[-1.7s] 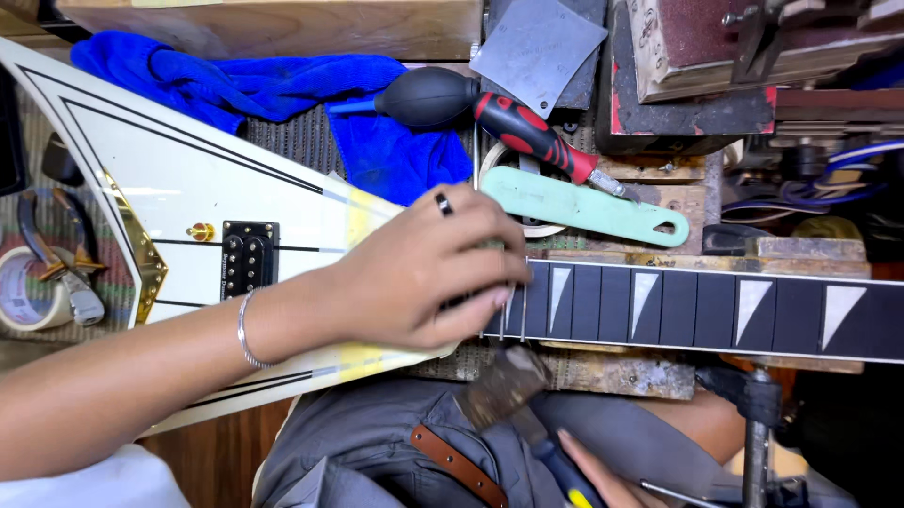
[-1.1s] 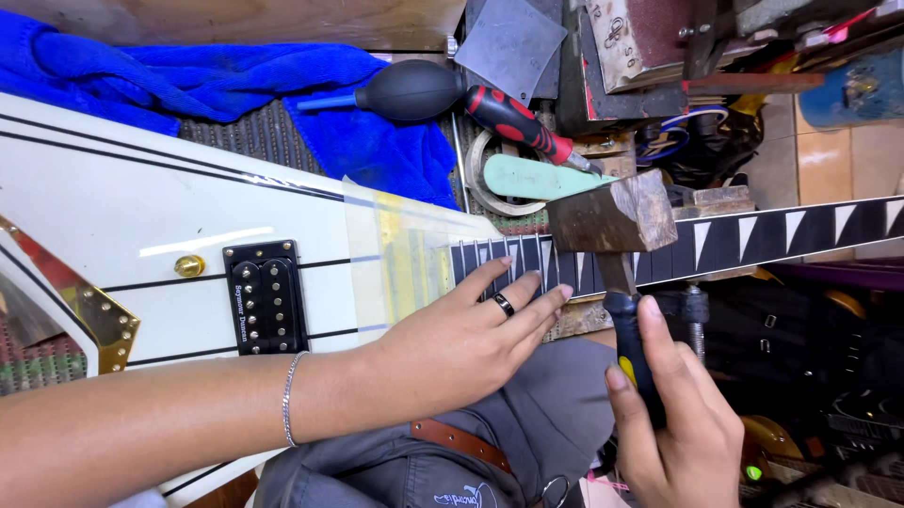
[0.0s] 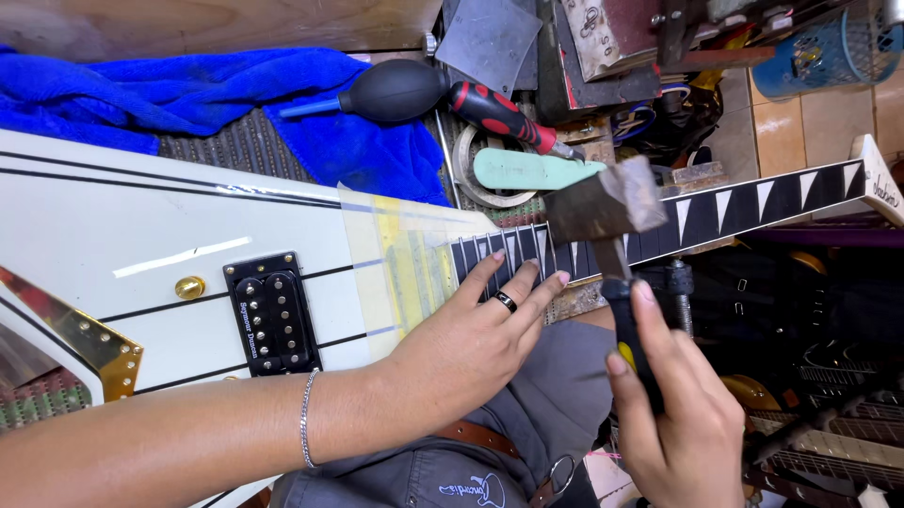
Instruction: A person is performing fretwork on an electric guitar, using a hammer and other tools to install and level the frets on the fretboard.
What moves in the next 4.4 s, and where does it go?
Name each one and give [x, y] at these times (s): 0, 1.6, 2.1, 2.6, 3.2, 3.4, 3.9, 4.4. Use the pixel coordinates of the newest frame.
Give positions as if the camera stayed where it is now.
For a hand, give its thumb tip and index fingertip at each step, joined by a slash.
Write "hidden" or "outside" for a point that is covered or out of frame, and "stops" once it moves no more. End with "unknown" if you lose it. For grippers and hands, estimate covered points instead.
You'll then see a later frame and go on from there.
hammer with black and yellow handle: [614, 275] [537, 345] stops
short metal fret wire: hidden hidden hidden [566, 377] [562, 381] [569, 377] [596, 256] [588, 247]
right hand: [617, 358]/[640, 292] [551, 371]/[554, 321] [570, 405]/[592, 372] [554, 386]/[562, 377] [553, 417]/[565, 342] [558, 415]/[569, 331] [601, 292]/[604, 222] [596, 288]/[591, 214]

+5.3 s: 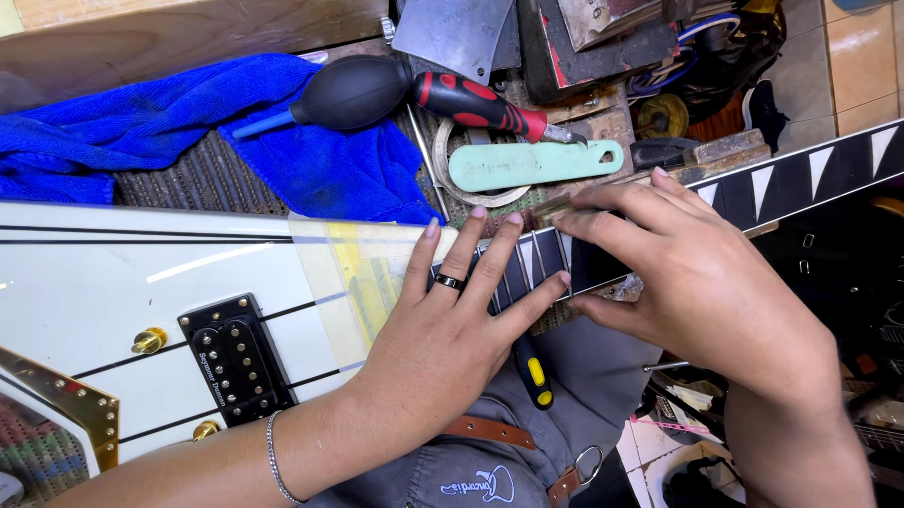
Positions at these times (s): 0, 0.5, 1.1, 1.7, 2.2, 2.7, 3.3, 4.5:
hammer with black and yellow handle: [525, 353] [525, 353] [525, 353] [520, 339] [626, 443] [618, 378] [613, 375] [601, 332]
short metal fret wire: [564, 260] [563, 268] [564, 278] [562, 276] [555, 265] [550, 263] [552, 263] hidden
left hand: [512, 329]/[564, 274] [509, 333]/[561, 282] [512, 336]/[563, 288] [570, 276]/[553, 243] [566, 265]/[551, 209] [566, 264]/[564, 206] [563, 244]/[567, 206] [511, 357]/[561, 303]
right hand: [583, 299]/[562, 219] [586, 300]/[543, 226] [582, 321]/[561, 249] [518, 380]/[535, 332] [644, 492]/[644, 442] [615, 455]/[650, 387] [606, 440]/[623, 383] [600, 414]/[626, 339]

